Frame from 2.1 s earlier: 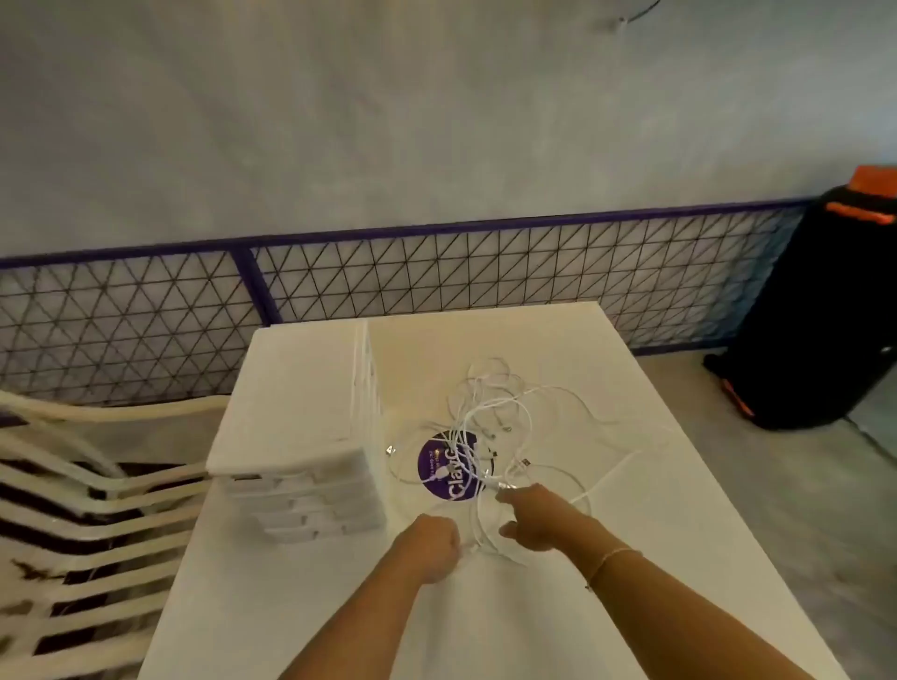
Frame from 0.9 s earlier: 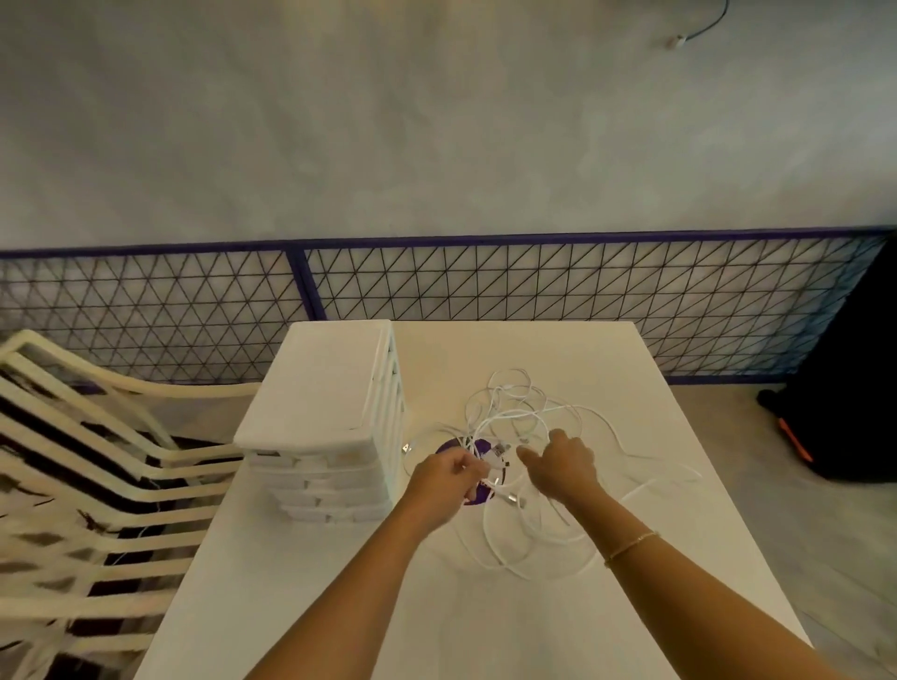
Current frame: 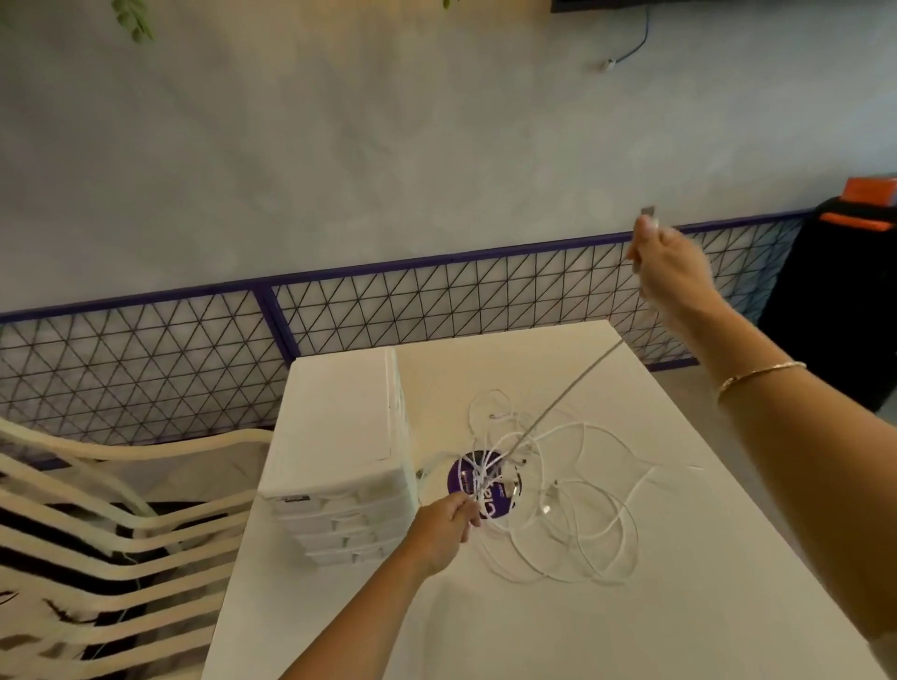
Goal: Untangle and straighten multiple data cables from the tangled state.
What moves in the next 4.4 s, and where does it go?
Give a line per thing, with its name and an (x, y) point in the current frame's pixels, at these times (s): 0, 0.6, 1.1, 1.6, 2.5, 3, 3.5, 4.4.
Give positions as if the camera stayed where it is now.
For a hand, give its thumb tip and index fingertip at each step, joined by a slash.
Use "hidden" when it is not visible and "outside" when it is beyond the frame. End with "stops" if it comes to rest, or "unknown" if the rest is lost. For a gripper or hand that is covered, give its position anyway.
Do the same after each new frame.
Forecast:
bunch of white data cables: (540, 484) (553, 496) (574, 477) (575, 488) (558, 493) (551, 497) (557, 485) (562, 499)
left hand: (472, 496)/(477, 524) (517, 426)/(533, 448) (484, 478)/(490, 504) (515, 429)/(524, 463) (466, 452)/(454, 439) (447, 459)/(442, 458) (485, 439)/(483, 444) (543, 373)/(553, 393)
right hand: (643, 211)/(626, 254) (495, 427)/(532, 442) (623, 260)/(647, 275) (622, 310)/(645, 318) (598, 478)/(612, 489) (579, 430)/(598, 436) (556, 387)/(564, 397) (536, 367)/(532, 383)

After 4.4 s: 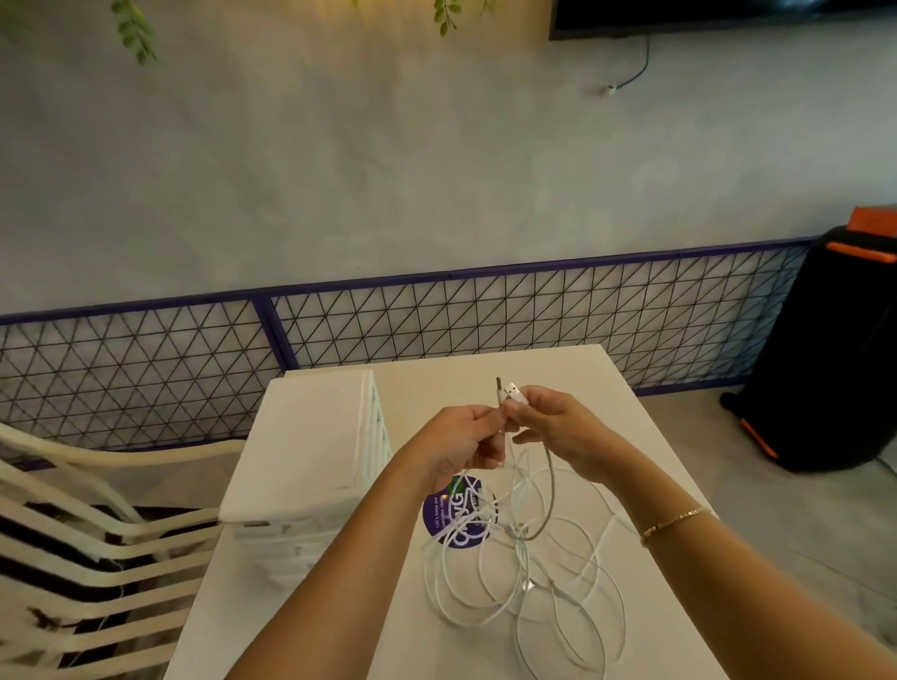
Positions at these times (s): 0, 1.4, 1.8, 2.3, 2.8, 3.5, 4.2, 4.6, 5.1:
bunch of white data cables: (521, 540) (562, 547) (567, 549) (573, 545) (577, 544) (563, 553) (554, 556) (553, 555) (561, 538)
left hand: (508, 407)/(516, 429) (453, 524)/(448, 558) (511, 537)/(510, 556) (517, 579)/(514, 578) (516, 586)/(511, 578) (501, 481)/(509, 501) (528, 453)/(538, 455) (515, 483)/(528, 504) (431, 551)/(440, 576)
right hand: (500, 401)/(495, 418) (697, 256)/(676, 291) (626, 309)/(618, 332) (617, 381)/(626, 397) (624, 422)/(643, 437) (553, 426)/(561, 446) (525, 396)/(509, 426) (551, 377)/(539, 404) (668, 318)/(649, 347)

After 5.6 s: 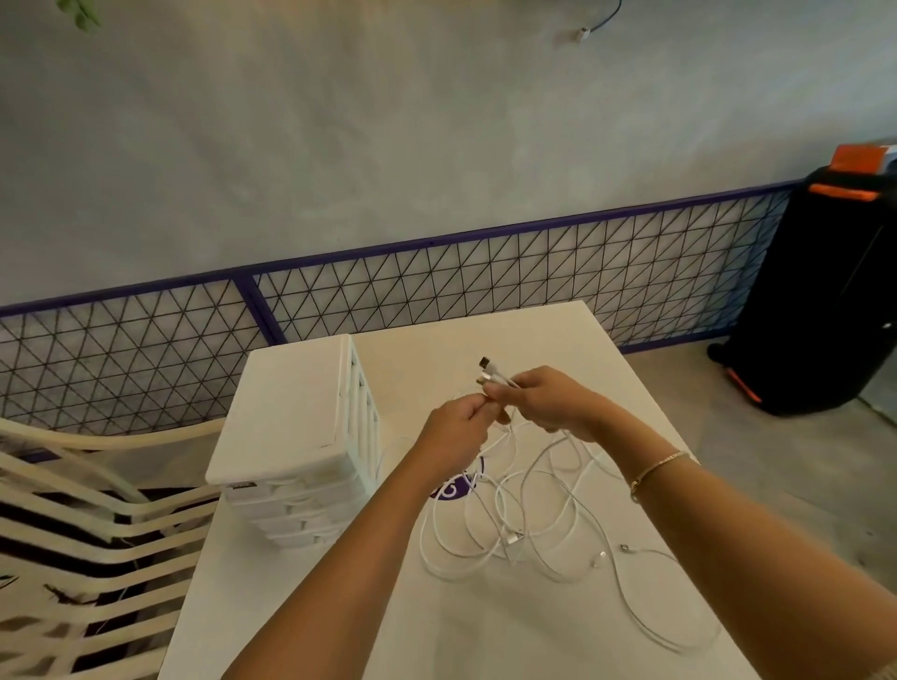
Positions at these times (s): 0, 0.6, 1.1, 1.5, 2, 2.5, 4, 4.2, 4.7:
bunch of white data cables: (540, 505) (567, 477) (549, 487) (548, 460) (570, 476) (572, 499) (541, 488) (547, 495) (548, 500)
left hand: (494, 398)/(510, 416) (441, 481)/(438, 512) (518, 381)/(522, 408) (445, 434)/(452, 462) (515, 488)/(518, 510) (451, 509)/(438, 500) (514, 384)/(512, 390) (523, 394)/(527, 400) (507, 367)/(505, 391)
right hand: (479, 386)/(499, 413) (620, 324)/(647, 329) (497, 360)/(519, 392) (569, 314)/(592, 316) (606, 357)/(614, 351) (621, 422)/(622, 414) (510, 384)/(498, 398) (521, 386)/(505, 407) (496, 397)/(484, 412)

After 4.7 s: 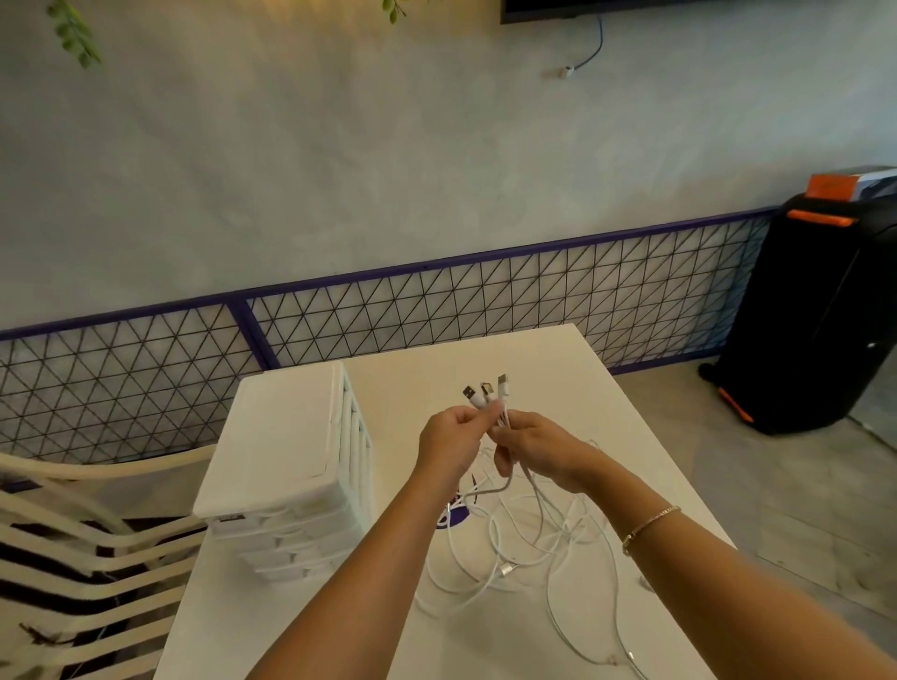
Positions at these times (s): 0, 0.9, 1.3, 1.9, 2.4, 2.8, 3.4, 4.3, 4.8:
bunch of white data cables: (540, 530) (567, 498) (543, 509) (549, 504) (576, 496) (562, 513) (561, 501) (573, 499) (575, 492)
left hand: (497, 395)/(496, 419) (422, 476)/(410, 510) (490, 389)/(490, 420) (484, 397)/(478, 410) (423, 456)/(420, 491) (498, 411)/(501, 439) (462, 460)/(461, 481) (497, 564)/(493, 555) (517, 515)/(511, 518)
right hand: (487, 426)/(475, 441) (632, 302)/(628, 321) (485, 384)/(487, 421) (488, 401)/(495, 425) (630, 330)/(624, 348) (531, 360)/(533, 359) (552, 376)/(585, 393) (588, 373)/(587, 394) (566, 386)/(558, 405)

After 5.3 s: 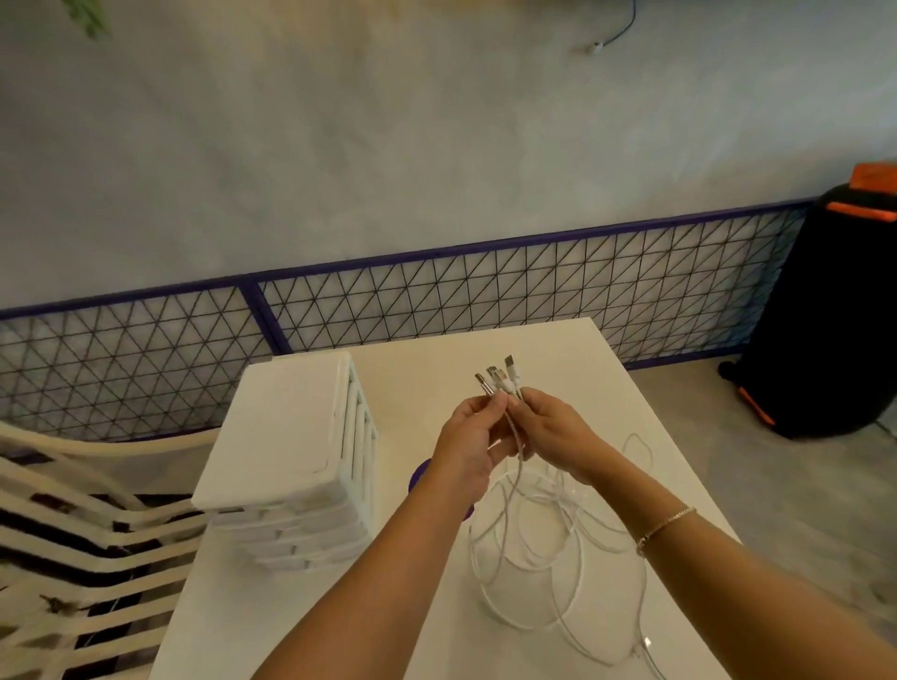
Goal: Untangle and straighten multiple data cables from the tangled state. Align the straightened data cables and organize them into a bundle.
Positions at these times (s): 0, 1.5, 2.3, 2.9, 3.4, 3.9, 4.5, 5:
bunch of white data cables: (540, 519) (543, 440) (467, 549) (520, 400) (506, 420) (478, 551) (428, 571) (428, 605)
left hand: (505, 396)/(508, 398) (162, 271)/(187, 280) (318, 308)/(342, 328) unknown
right hand: (503, 394)/(497, 421) (621, 462)/(626, 455) (377, 457)/(359, 397) (620, 391)/(619, 391) (602, 387)/(607, 374) (323, 430)/(332, 471) (311, 506)/(310, 533) (304, 511)/(299, 542)

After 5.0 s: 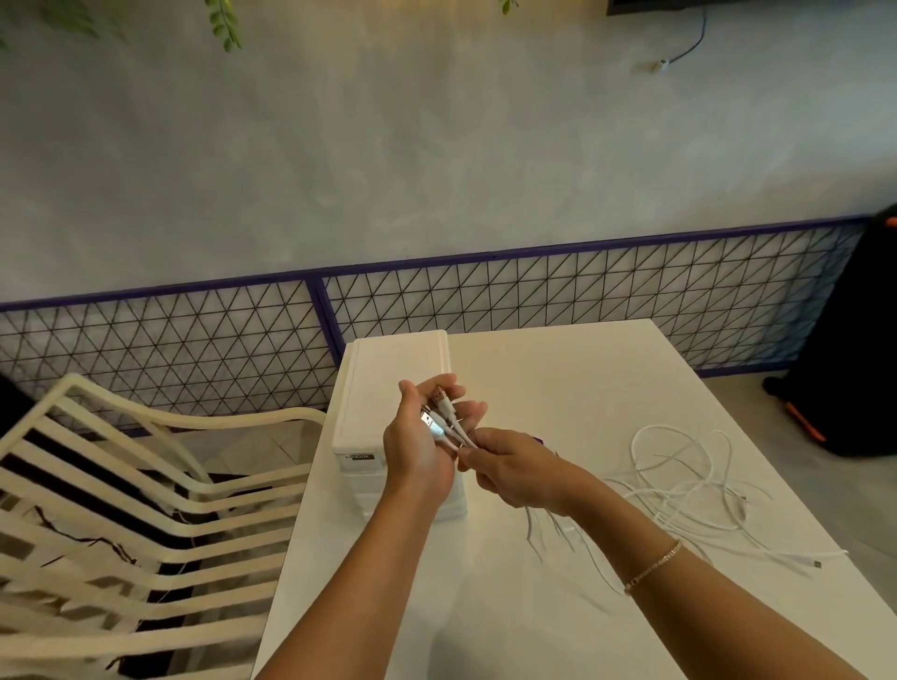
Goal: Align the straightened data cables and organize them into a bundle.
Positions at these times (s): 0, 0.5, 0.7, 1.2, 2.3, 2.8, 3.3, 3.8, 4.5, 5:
bunch of white data cables: (582, 526) (590, 522) (553, 472) (570, 476) (585, 522) (603, 542) (626, 519) (649, 536) (599, 546) (607, 615)
left hand: (408, 379)/(458, 382) (366, 350)/(395, 383) (300, 346)/(334, 378) (259, 362)/(294, 387) (454, 440)/(459, 458) (496, 483)/(469, 523) (455, 513)/(437, 550) (485, 513)/(482, 532) (455, 554)/(455, 566) (413, 625)/(418, 637)
right hand: (459, 446)/(458, 471) (490, 475)/(485, 468) (557, 490)/(548, 492) (674, 505)/(674, 464) (434, 501)/(434, 529) (548, 534)/(536, 524) (740, 487)/(737, 489) (489, 534)/(489, 562) (477, 554)/(477, 557) (476, 609)/(467, 608)

